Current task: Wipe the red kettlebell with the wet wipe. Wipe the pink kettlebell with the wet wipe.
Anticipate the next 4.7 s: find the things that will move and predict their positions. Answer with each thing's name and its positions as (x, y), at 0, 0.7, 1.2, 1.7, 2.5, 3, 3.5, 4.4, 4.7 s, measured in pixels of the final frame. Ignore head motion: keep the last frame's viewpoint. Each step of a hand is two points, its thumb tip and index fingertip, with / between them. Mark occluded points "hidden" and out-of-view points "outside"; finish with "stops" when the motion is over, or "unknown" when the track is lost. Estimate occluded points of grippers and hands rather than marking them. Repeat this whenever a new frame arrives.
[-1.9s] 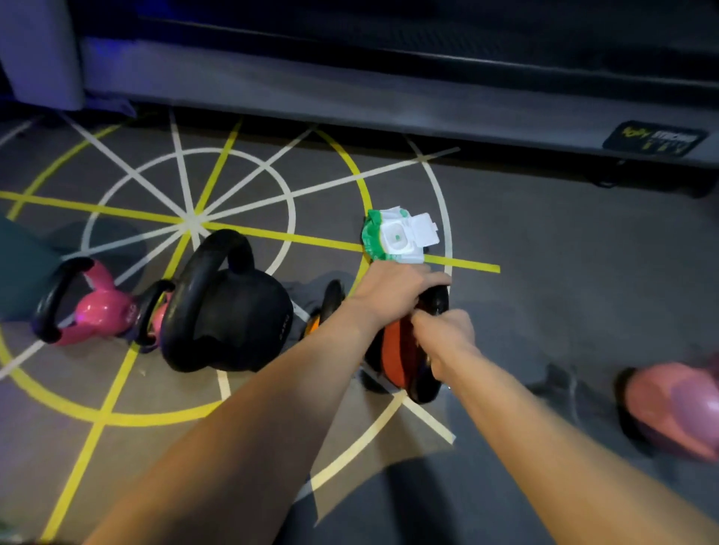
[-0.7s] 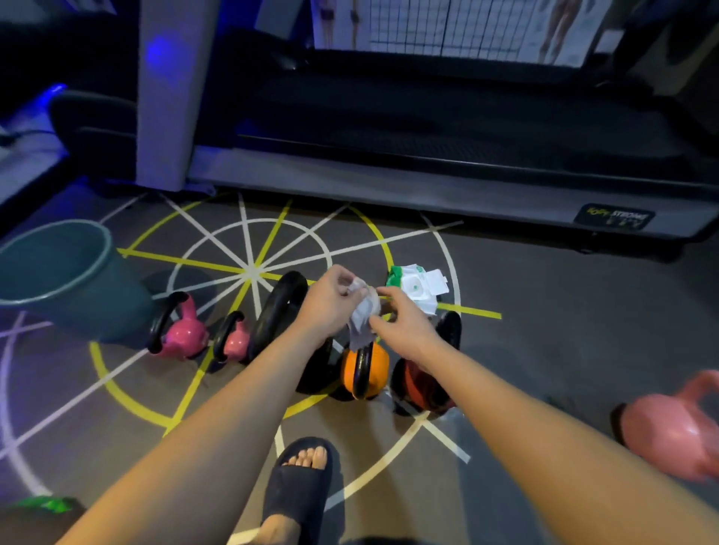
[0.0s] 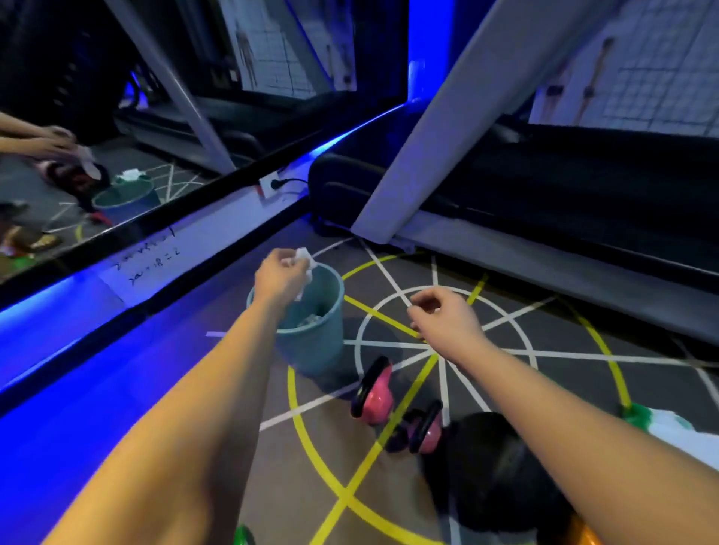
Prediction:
left hand: (306, 258)/(303, 265) (661, 392)/(656, 391) (660, 445)/(666, 447) (644, 437)/(647, 429) (652, 425)/(668, 434) (659, 426)/(657, 432) (663, 445)/(662, 449) outside outside
right hand: (410, 309)/(408, 304) outside (715, 469)/(709, 464) (689, 461)/(672, 446) (686, 443)/(672, 440) (681, 453)/(683, 451) outside outside outside

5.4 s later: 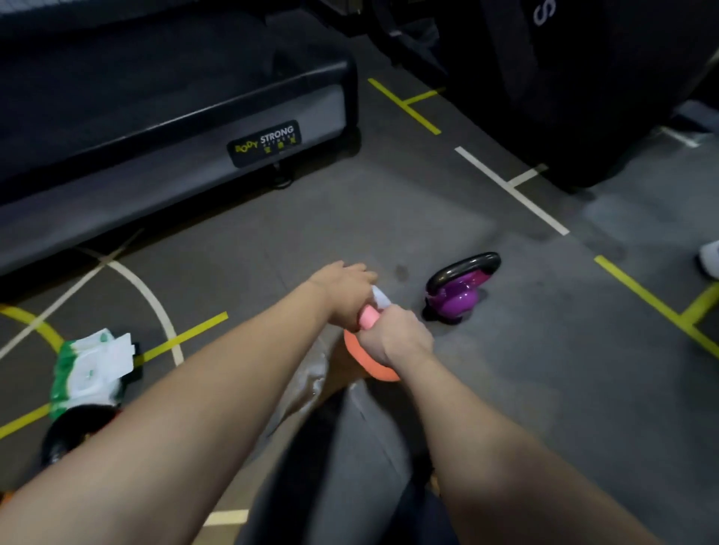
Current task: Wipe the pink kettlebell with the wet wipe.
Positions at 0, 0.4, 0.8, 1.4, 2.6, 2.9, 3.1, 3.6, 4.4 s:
white wet wipe: (380, 298) (252, 334) (225, 377) (123, 407) (225, 464) (202, 489) (216, 457) (197, 483) (203, 481)
light pink kettlebell: (376, 346) (263, 400) (256, 424) (268, 422) stops
left hand: (365, 324)/(371, 311) (237, 375)/(242, 353) (233, 424)/(223, 397) (112, 422)/(93, 347) (183, 442)/(178, 411) (174, 465)/(171, 425) (133, 475)/(165, 461) (175, 444)/(207, 470) (175, 466)/(177, 434)
right hand: (363, 328)/(376, 323) (246, 390)/(267, 361) (245, 411)/(244, 392) (157, 422)/(157, 432) (270, 422)/(281, 415) (247, 471)/(249, 474) (295, 444)/(281, 437) (196, 447)/(212, 470) (229, 448)/(214, 424)

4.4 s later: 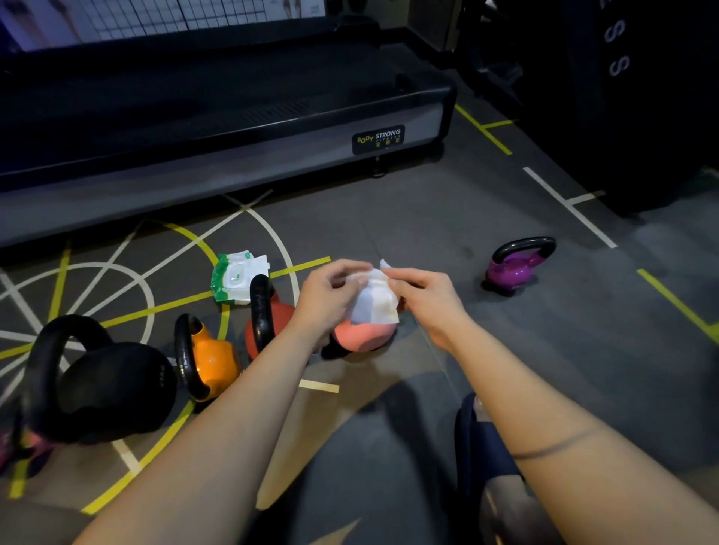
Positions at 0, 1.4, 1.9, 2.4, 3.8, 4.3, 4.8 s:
white wet wipe: (374, 297) (424, 300) (407, 295) (367, 294) (366, 287) (401, 286) (401, 278)
light pink kettlebell: (364, 328) (369, 318) (345, 326) (338, 326) (339, 323) (367, 320) (357, 319)
left hand: (365, 282)/(369, 265) (372, 257)/(366, 277) (330, 288)/(322, 306) (326, 301)/(318, 306) (320, 284)/(321, 253) (363, 271)/(362, 236) (342, 272)/(331, 253)
right hand: (388, 285)/(383, 269) (430, 301)/(422, 303) (411, 305)/(403, 289) (370, 315)/(364, 285) (366, 324)/(368, 278) (402, 306)/(403, 273) (388, 300)/(379, 273)

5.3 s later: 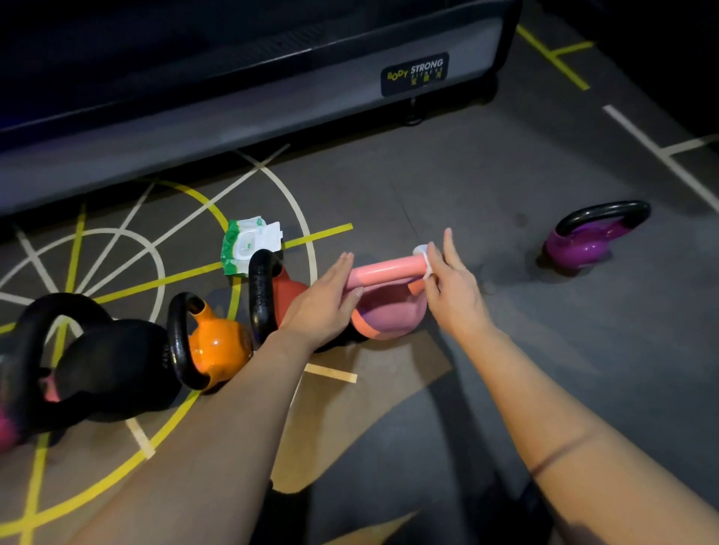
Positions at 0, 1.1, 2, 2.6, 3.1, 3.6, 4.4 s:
white wet wipe: (424, 258) (410, 257) (416, 254) (370, 267) (418, 262) (432, 260) (392, 256)
light pink kettlebell: (388, 299) (371, 303) (374, 302) (367, 302) (371, 295) (380, 299) (373, 307)
left hand: (361, 288)/(350, 251) (350, 286)/(341, 281) (351, 285)/(341, 280) (352, 285)/(346, 259) (353, 274)/(346, 244) (365, 284)/(352, 256) (328, 307)/(336, 272)
right hand: (432, 273)/(428, 242) (414, 275)/(404, 252) (417, 276)/(406, 252) (379, 290)/(365, 266) (406, 285)/(400, 252) (416, 284)/(405, 249) (389, 294)/(368, 260)

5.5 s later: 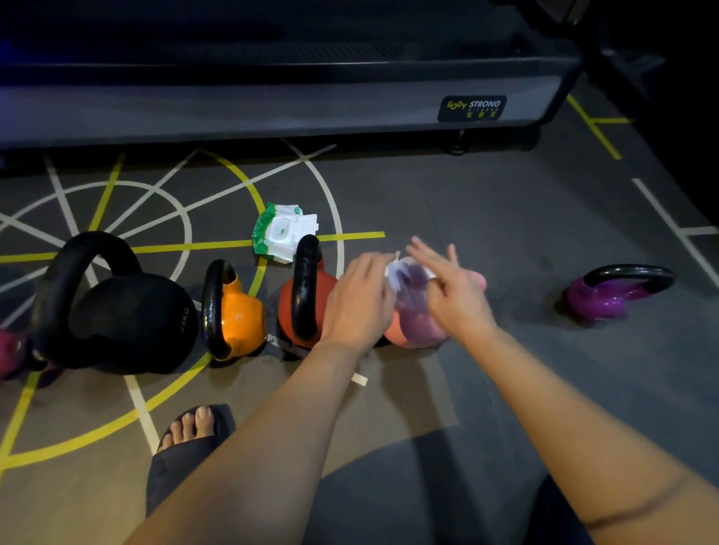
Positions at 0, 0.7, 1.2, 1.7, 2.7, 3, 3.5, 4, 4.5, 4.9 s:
white wet wipe: (408, 280) (408, 277) (387, 278) (382, 293) (376, 284) (383, 306) (376, 295) (379, 281) (411, 320) (443, 303)
left hand: (382, 282)/(390, 256) (400, 308)/(413, 266) (394, 295)/(379, 267) (395, 311)/(373, 278) (397, 300)/(387, 298) (399, 306)/(388, 305) (398, 308)/(388, 300) (398, 295)/(386, 289) (408, 311)/(405, 331) (453, 309)/(456, 307)
right hand: (438, 284)/(411, 249) (451, 296)/(445, 261) (452, 301)/(445, 259) (446, 301)/(443, 262) (446, 298)/(442, 261) (448, 300)/(444, 259) (446, 299)/(442, 260) (445, 299)/(441, 262) (503, 307)/(480, 285) (512, 307)/(506, 280)

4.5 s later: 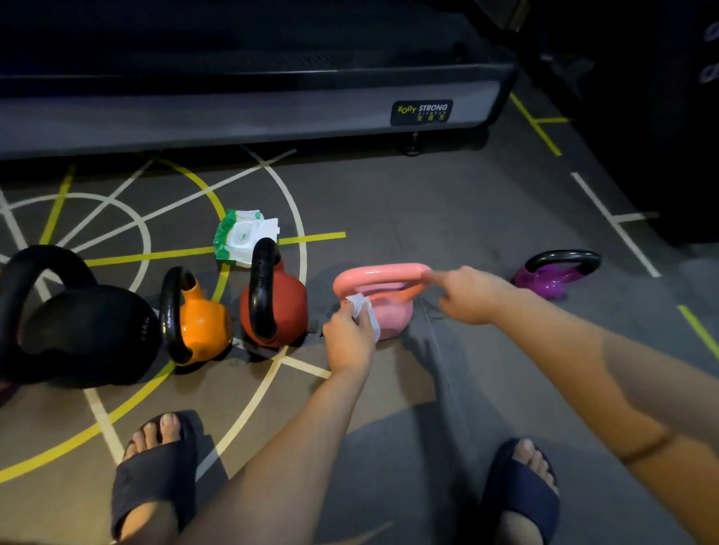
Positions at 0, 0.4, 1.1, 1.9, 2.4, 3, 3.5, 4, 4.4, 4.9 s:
white wet wipe: (364, 312) (394, 295) (414, 298) (414, 299) (420, 290) (393, 290) (392, 288) (383, 276) (401, 277) (370, 276)
light pink kettlebell: (382, 299) (382, 299) (382, 299) (382, 299) (382, 299) (384, 296) (384, 297) (398, 292) stops
left hand: (361, 304)/(359, 323) (404, 300)/(407, 298) (413, 311)/(414, 286) (407, 317)/(410, 283) (421, 298)/(417, 279) (389, 296)/(379, 275) (388, 296)/(386, 279) (380, 279)/(386, 267) (403, 284)/(405, 267) (364, 274)/(374, 276)
right hand: (446, 294)/(426, 276) (457, 294)/(452, 270) (465, 289)/(453, 266) (455, 308)/(438, 286) (449, 304)/(431, 282) (449, 294)/(429, 261) (438, 285)/(416, 252) (423, 290)/(422, 273) (431, 285)/(424, 265) (429, 285)/(425, 265)

